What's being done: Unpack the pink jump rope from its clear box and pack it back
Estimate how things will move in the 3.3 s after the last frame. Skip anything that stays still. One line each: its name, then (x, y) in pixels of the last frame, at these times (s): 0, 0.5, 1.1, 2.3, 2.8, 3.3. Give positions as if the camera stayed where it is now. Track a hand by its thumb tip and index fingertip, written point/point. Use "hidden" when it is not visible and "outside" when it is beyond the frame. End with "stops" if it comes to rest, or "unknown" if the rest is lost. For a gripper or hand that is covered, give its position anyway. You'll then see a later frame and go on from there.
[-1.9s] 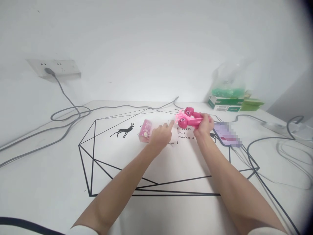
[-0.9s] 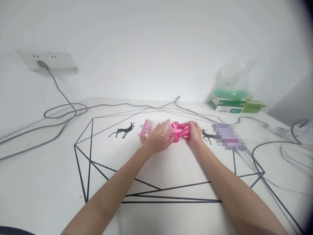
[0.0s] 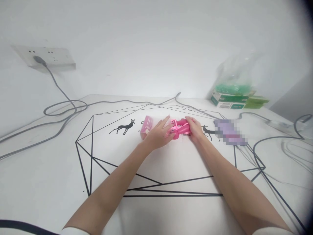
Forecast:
pink jump rope: (180, 128) (177, 127) (175, 128) (171, 129) stops
left hand: (174, 133)/(174, 128) (173, 133)/(175, 127) (173, 133)/(175, 120) (168, 136)/(168, 125) (165, 137)/(168, 127) (166, 136)/(167, 128)
right hand: (186, 117)/(186, 118) (188, 120)/(182, 120) (180, 122)/(177, 122) (179, 122)/(176, 120) (181, 121)/(177, 120) (176, 122)/(173, 120)

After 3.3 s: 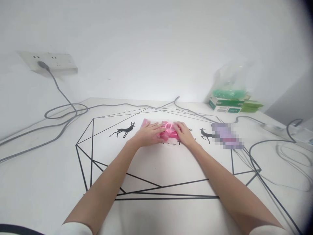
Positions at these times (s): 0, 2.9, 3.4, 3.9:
pink jump rope: (169, 131) (163, 131) stops

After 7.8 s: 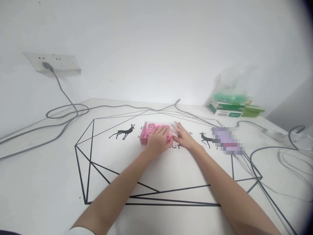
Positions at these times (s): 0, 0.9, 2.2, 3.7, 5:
left hand: (170, 138)/(170, 130) (170, 137)/(171, 129) (169, 138)/(176, 134) (171, 138)/(171, 139) (160, 132)/(159, 126)
right hand: (172, 137)/(170, 125) (174, 131)/(170, 120) (180, 128)/(174, 125) (177, 125)/(175, 121) (165, 143)/(159, 133)

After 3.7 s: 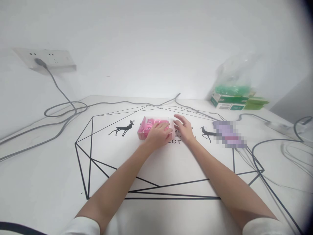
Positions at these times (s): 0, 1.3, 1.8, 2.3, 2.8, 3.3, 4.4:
pink jump rope: (155, 129) (159, 129) (158, 129) (159, 131) (163, 129) (164, 129) (165, 128)
clear plastic box with pink base: (155, 129) (157, 130) (158, 129) (159, 133) (163, 131) (164, 130) (165, 129)
left hand: (170, 133)/(171, 134) (159, 127)/(158, 122) (152, 127)/(153, 124) (157, 128)/(156, 126) (160, 133)/(160, 128) (165, 142)/(162, 127) (159, 135)/(159, 124)
right hand: (176, 120)/(175, 116) (165, 139)/(158, 129) (171, 134)/(165, 129) (163, 140)/(158, 131) (172, 141)/(164, 136) (172, 139)/(166, 135) (175, 129)/(171, 122)

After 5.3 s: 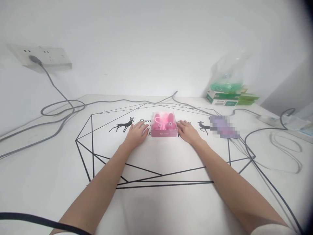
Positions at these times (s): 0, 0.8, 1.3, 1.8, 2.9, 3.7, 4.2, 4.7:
pink jump rope: (164, 123) (164, 123) (164, 123) (164, 123) (163, 122) (161, 123) (163, 125) (161, 130)
clear plastic box with pink base: (164, 125) (164, 125) (164, 125) (164, 125) (163, 124) (161, 124) (163, 126) (161, 131)
left hand: (147, 130)/(149, 127) (147, 130)/(149, 127) (148, 130)/(150, 127) (148, 130)/(150, 127) (162, 131)/(160, 121) (159, 128)/(158, 121) (165, 135)/(165, 126) (156, 140)/(160, 127)
right hand: (178, 128)/(176, 124) (178, 127)/(175, 123) (177, 127)/(174, 124) (178, 128)/(175, 124) (173, 124)/(168, 123) (171, 125)/(171, 130) (175, 123)/(170, 123) (176, 126)/(170, 124)

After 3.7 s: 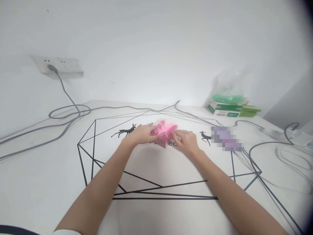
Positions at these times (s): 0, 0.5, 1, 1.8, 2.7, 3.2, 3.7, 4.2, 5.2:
pink jump rope: (164, 131) (165, 133) (163, 138) (161, 140) (161, 141) (161, 140) (161, 140) (160, 138) (158, 135)
clear plastic box with pink base: (164, 133) (165, 134) (163, 139) (160, 140) (160, 140) (160, 140) (161, 140) (160, 138) (158, 136)
left hand: (162, 136)/(160, 129) (167, 144)/(167, 134) (158, 148)/(163, 135) (154, 148)/(165, 136) (175, 143)/(178, 127) (171, 137)/(174, 135) (173, 142)/(171, 144) (176, 148)/(174, 147) (176, 155)/(176, 155)
right hand: (174, 133)/(173, 139) (177, 132)/(172, 131) (178, 135)/(172, 132) (181, 131)/(176, 130) (178, 127)/(177, 118) (177, 135)/(172, 128) (179, 142)/(173, 134) (180, 141)/(175, 134) (177, 135)/(171, 127)

